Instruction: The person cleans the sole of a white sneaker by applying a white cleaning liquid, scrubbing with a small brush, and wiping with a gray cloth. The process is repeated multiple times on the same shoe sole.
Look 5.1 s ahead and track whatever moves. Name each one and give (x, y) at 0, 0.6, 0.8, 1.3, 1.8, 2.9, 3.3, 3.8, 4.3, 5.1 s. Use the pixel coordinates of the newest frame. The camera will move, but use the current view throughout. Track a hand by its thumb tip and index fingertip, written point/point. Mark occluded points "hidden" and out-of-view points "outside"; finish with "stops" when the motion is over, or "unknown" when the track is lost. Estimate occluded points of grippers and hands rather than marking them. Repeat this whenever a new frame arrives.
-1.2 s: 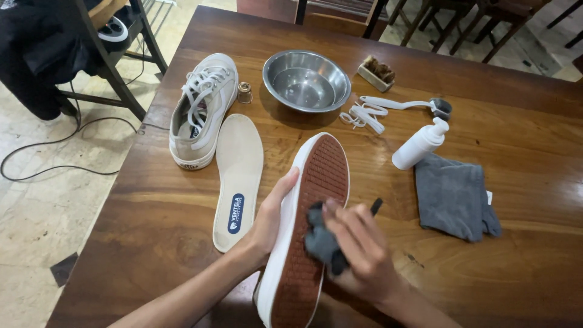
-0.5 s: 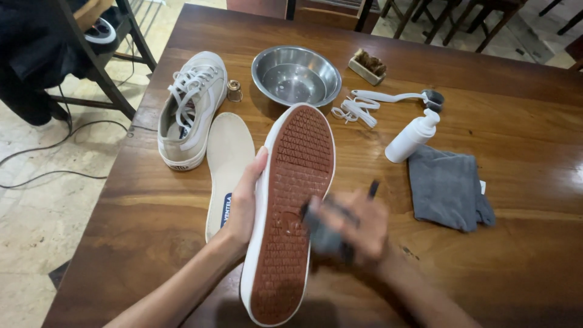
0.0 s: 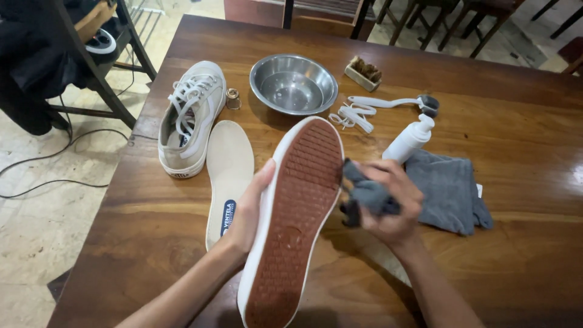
white sneaker with reddish-brown sole: (290, 223) (282, 222) (275, 216) (281, 221) (286, 223) (287, 220) (289, 224) stops
dark gray cloth with yellow patch: (366, 195) (355, 215) (308, 273) (333, 212) (320, 244) (326, 231) (326, 247) (334, 234) (337, 235) (340, 233)
left hand: (271, 163)/(307, 181) (260, 167)/(294, 191) (248, 163)/(285, 177) (262, 162)/(288, 169) (270, 160)/(307, 187) (271, 163)/(312, 179) (278, 163)/(311, 187) (279, 163)/(319, 191) (284, 166)/(316, 192) (283, 168)/(318, 183)
right hand: (358, 191)/(360, 171) (350, 204)/(350, 188) (314, 285)/(294, 248) (310, 222)/(338, 199) (309, 239)/(329, 243) (319, 218)/(321, 198) (321, 236)/(319, 235) (319, 228)/(319, 215) (337, 215)/(333, 206) (345, 210)/(344, 208)

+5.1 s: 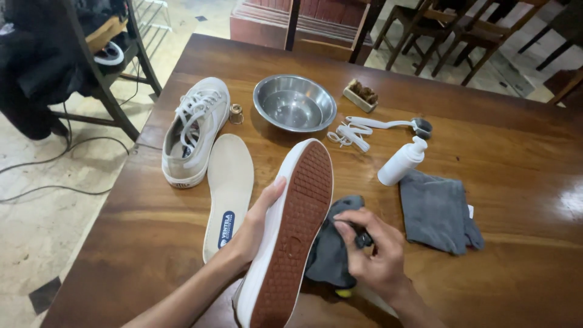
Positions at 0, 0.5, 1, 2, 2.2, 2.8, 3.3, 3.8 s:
dark gray cloth with yellow patch: (335, 246) (319, 252) (317, 257) (318, 233) (332, 229) (349, 209) (345, 222) (350, 223)
left hand: (283, 180)/(315, 196) (286, 177)/(316, 204) (286, 176)/(320, 204) (301, 182)/(323, 211) (291, 174)/(319, 204) (278, 177)/(315, 191) (275, 187)/(315, 193) (280, 190)/(317, 203)
right hand: (340, 223)/(339, 221) (304, 247)/(300, 244) (294, 260)/(291, 256) (314, 198)/(315, 202) (338, 192)/(336, 199) (362, 174)/(366, 175) (331, 213)/(334, 205) (337, 213)/(332, 205)

